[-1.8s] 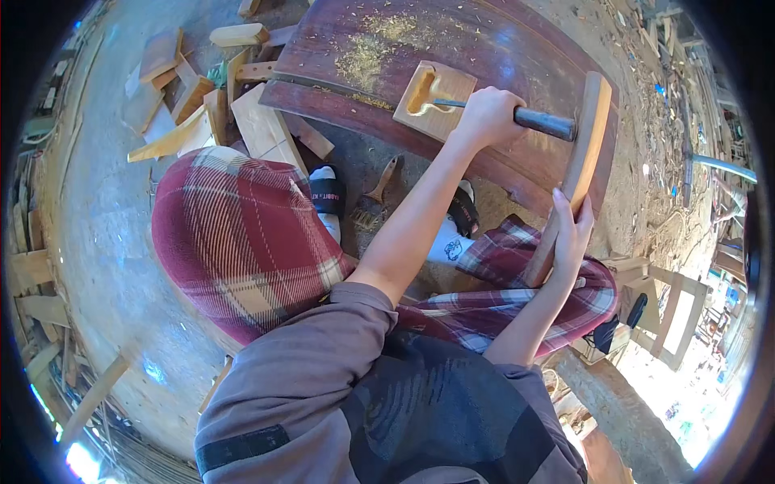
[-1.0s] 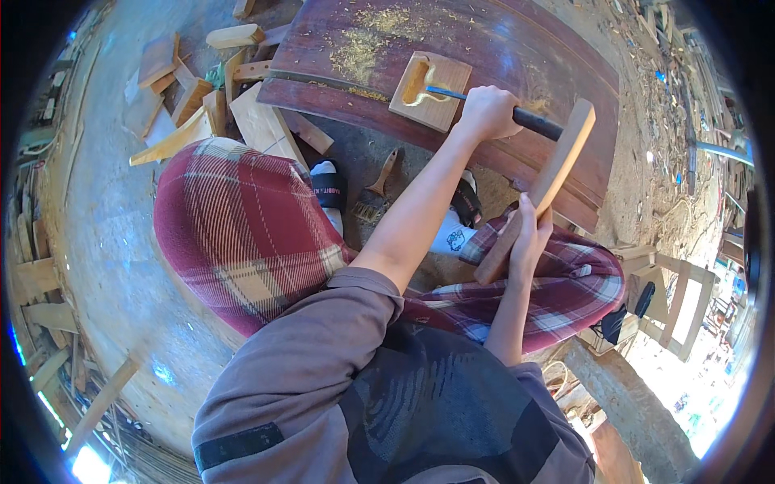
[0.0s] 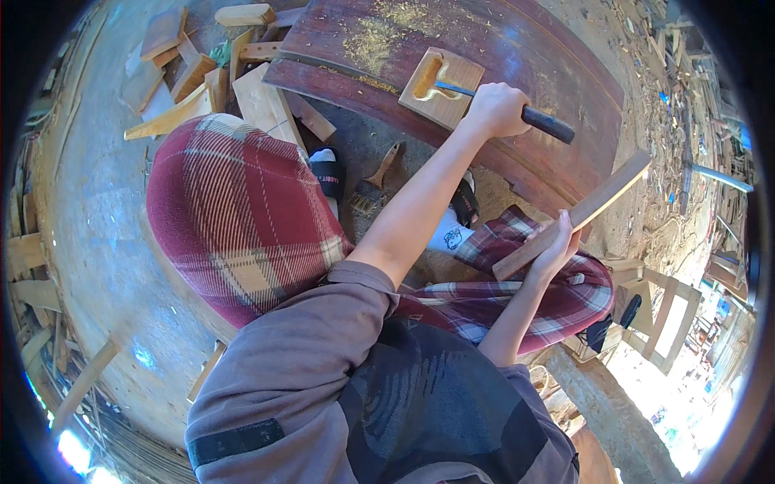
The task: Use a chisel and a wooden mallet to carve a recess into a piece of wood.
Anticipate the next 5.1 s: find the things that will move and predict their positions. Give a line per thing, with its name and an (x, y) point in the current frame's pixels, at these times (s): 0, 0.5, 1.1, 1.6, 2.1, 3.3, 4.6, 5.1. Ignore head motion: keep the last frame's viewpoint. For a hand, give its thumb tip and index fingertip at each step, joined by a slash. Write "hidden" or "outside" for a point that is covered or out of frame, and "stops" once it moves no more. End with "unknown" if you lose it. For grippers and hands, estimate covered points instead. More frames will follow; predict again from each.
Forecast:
dark-handled chisel: (509, 109) (512, 102) (510, 105) (505, 102) (516, 107) (483, 87) (474, 80) (476, 79)
long wooden mallet stick: (575, 218) (573, 213) (545, 198) (552, 199) (551, 198) (522, 126) (520, 126) (517, 120)
left hand: (528, 123)/(522, 116) (533, 116)/(526, 109) (532, 118)/(526, 111) (524, 115)/(515, 110) (529, 123)/(530, 107) (500, 100)/(493, 88) (490, 88)/(489, 79) (494, 86)/(491, 79)
right hand: (566, 213)/(564, 213) (560, 211)/(560, 208) (525, 201)/(529, 203) (536, 199)/(536, 203) (538, 200)/(536, 200) (529, 124)/(546, 125) (499, 133)/(528, 141) (497, 126)/(529, 137)

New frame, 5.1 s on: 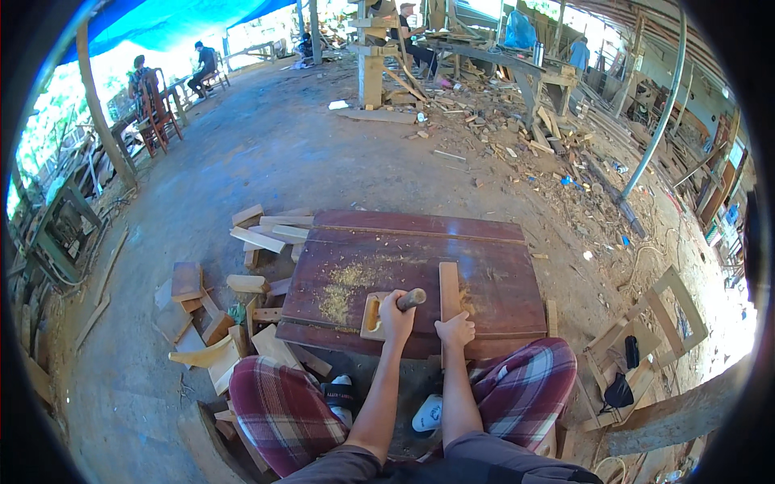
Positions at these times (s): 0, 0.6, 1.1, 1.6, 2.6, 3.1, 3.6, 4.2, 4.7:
dark-handled chisel: (401, 304) (345, 282) (405, 272) (355, 279) (341, 294) (349, 295) (350, 292) (347, 293) (366, 285)
long wooden mallet stick: (451, 312) (446, 325) (433, 349) (446, 333) (461, 330) stops
wood block with carved recess: (379, 316) (379, 316) (393, 317) stops
left hand: (413, 302)/(409, 299) (353, 269)/(348, 275) (418, 265)/(405, 265) (369, 269)/(363, 277) (350, 279)/(348, 286) (355, 277)/(356, 283) (360, 280)/(355, 291) (356, 279)/(355, 289) (375, 271)/(372, 279)
right hand: (439, 325)/(465, 318) (432, 338)/(461, 324) (414, 363)/(442, 347) (433, 352)/(456, 334) (456, 351)/(466, 327) (459, 354)/(468, 329) (458, 356)/(468, 333) (460, 358)/(473, 330) (463, 358)/(474, 331)

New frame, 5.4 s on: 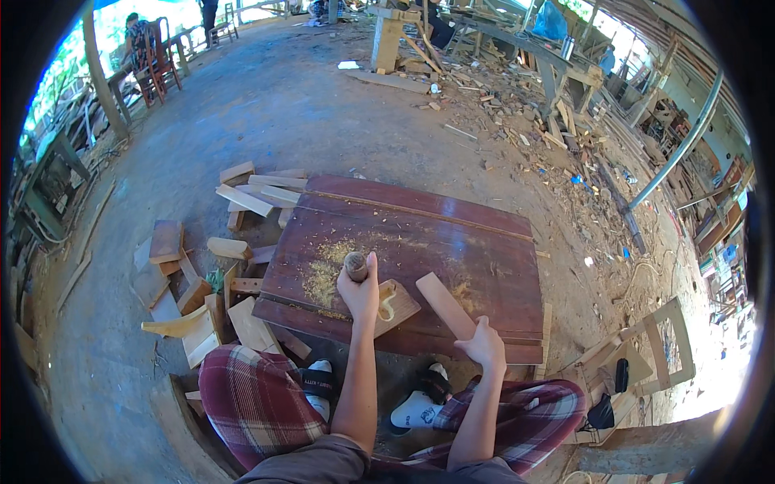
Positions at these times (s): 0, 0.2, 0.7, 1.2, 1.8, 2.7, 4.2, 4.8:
dark-handled chisel: (356, 271) (361, 277) (432, 286) (430, 294) (418, 288) (435, 278) stops
long wooden mallet stick: (460, 321) (456, 320) (469, 326) (470, 337) (466, 325) (494, 309) (518, 305) (489, 313)
left hand: (371, 256)/(369, 269) (377, 262)/(372, 274) (449, 274)/(438, 280) (442, 278)/(433, 286) (439, 279)/(425, 279) (455, 272)/(446, 267) (457, 280)/(449, 276) (456, 280)/(447, 277)
right hand: (458, 346)/(480, 324) (452, 342)/(474, 327) (456, 334)/(471, 320) (452, 335)/(468, 326) (454, 330)/(470, 321) (487, 309)/(484, 309) (519, 314)/(506, 306) (486, 319)/(479, 314)

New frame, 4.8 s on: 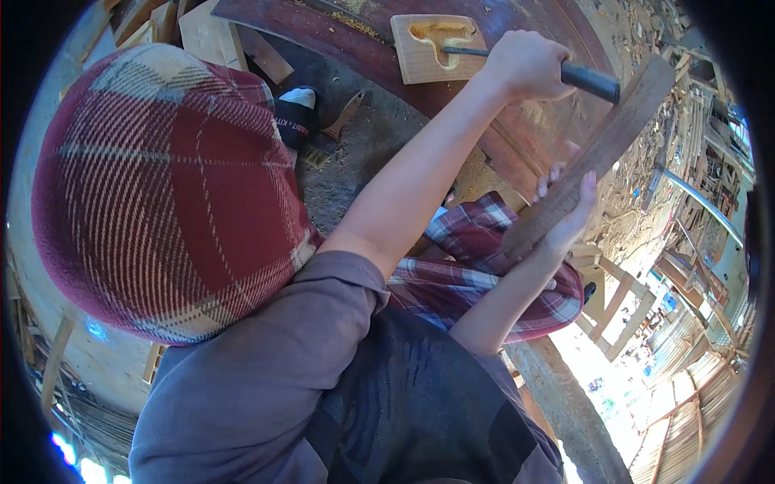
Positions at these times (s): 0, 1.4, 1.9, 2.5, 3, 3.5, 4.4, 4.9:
dark-handled chisel: (536, 65) (516, 40) (534, 54) (525, 70) (517, 23) (533, 44) (532, 66) (531, 64)
long wooden mallet stick: (593, 166) (602, 179) (617, 183) (609, 181) (608, 184) (588, 166) (581, 178) (603, 195)
left hand: (568, 86)/(555, 72) (552, 50)/(529, 39) (571, 66)/(554, 55) (554, 97)/(545, 86) (555, 24)/(539, 17) (571, 58)/(555, 49) (561, 84)/(553, 76) (559, 85)/(549, 77)
right hand: (592, 174)/(573, 149) (618, 200)/(577, 157) (624, 194)/(588, 159) (615, 191)/(583, 159) (616, 195)/(582, 165) (594, 167)/(580, 154) (585, 169)/(567, 170) (609, 185)/(589, 180)

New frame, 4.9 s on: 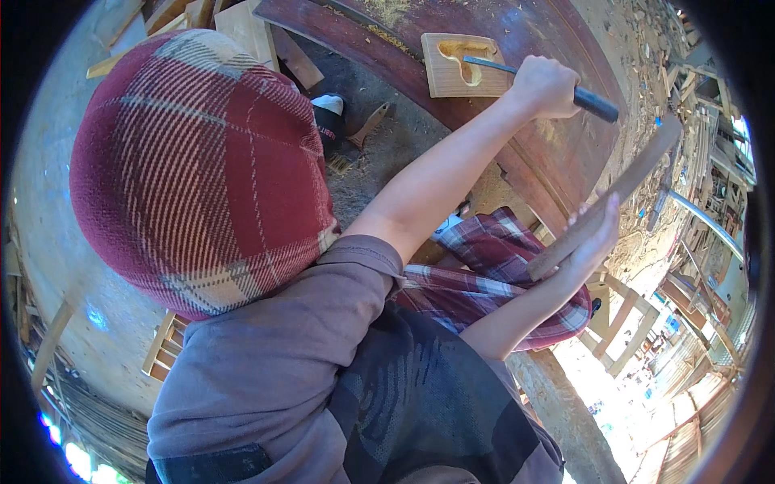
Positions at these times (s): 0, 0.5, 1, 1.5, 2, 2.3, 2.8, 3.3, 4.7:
dark-handled chisel: (546, 83) (552, 71) (549, 86) (542, 89) (544, 89) (539, 90) (534, 83) (532, 80) (474, 14)
long wooden mallet stick: (610, 204) (607, 204) (604, 203) (584, 189) (597, 199) (593, 203) (576, 184) (579, 193) (524, 159)
wood block with carved recess: (466, 65) (466, 65) (466, 65) (466, 65) (466, 65) (466, 65) (466, 65) (466, 65) (447, 62)
left hand: (572, 103)/(563, 96) (585, 88)/(575, 76) (575, 106)/(565, 98) (567, 111)/(560, 103) (566, 110)/(560, 100) (561, 112)/(556, 103) (557, 106)/(552, 95) (554, 99)/(551, 91) (509, 2)/outside

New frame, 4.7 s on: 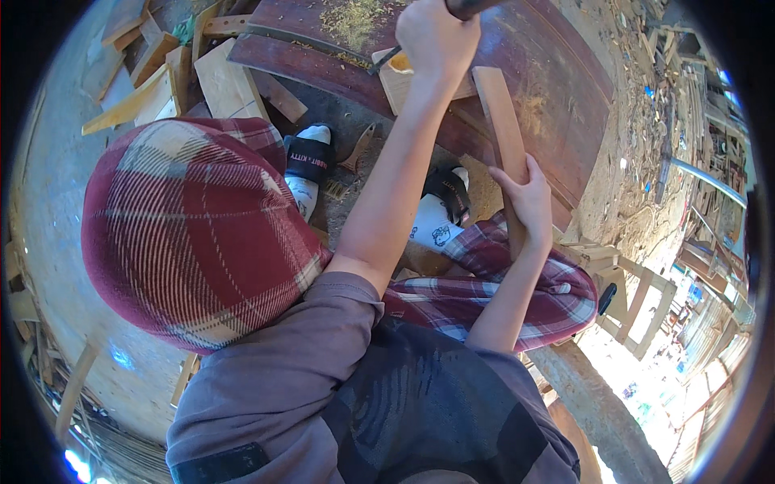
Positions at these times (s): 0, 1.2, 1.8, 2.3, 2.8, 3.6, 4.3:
dark-handled chisel: (434, 24) (516, 56) (515, 63) (534, 105) (541, 109) (553, 110) (545, 105)
long wooden mallet stick: (512, 160) (522, 178) (524, 179) (565, 191) (566, 189) (611, 216) (601, 196)
wood block with carved recess: (418, 77) (459, 78) stops
left hand: (465, 5)/(449, 2) (563, 64)/(544, 58) (553, 70)/(529, 70) (560, 115)/(546, 108) (558, 127)/(552, 115) (573, 119)/(565, 113) (567, 127)/(559, 116)
right hand: (494, 172)/(515, 156) (506, 192)/(530, 175) (508, 191)/(530, 177) (547, 196)/(573, 186) (545, 194)/(571, 183) (618, 210)/(604, 189) (598, 192)/(589, 184)

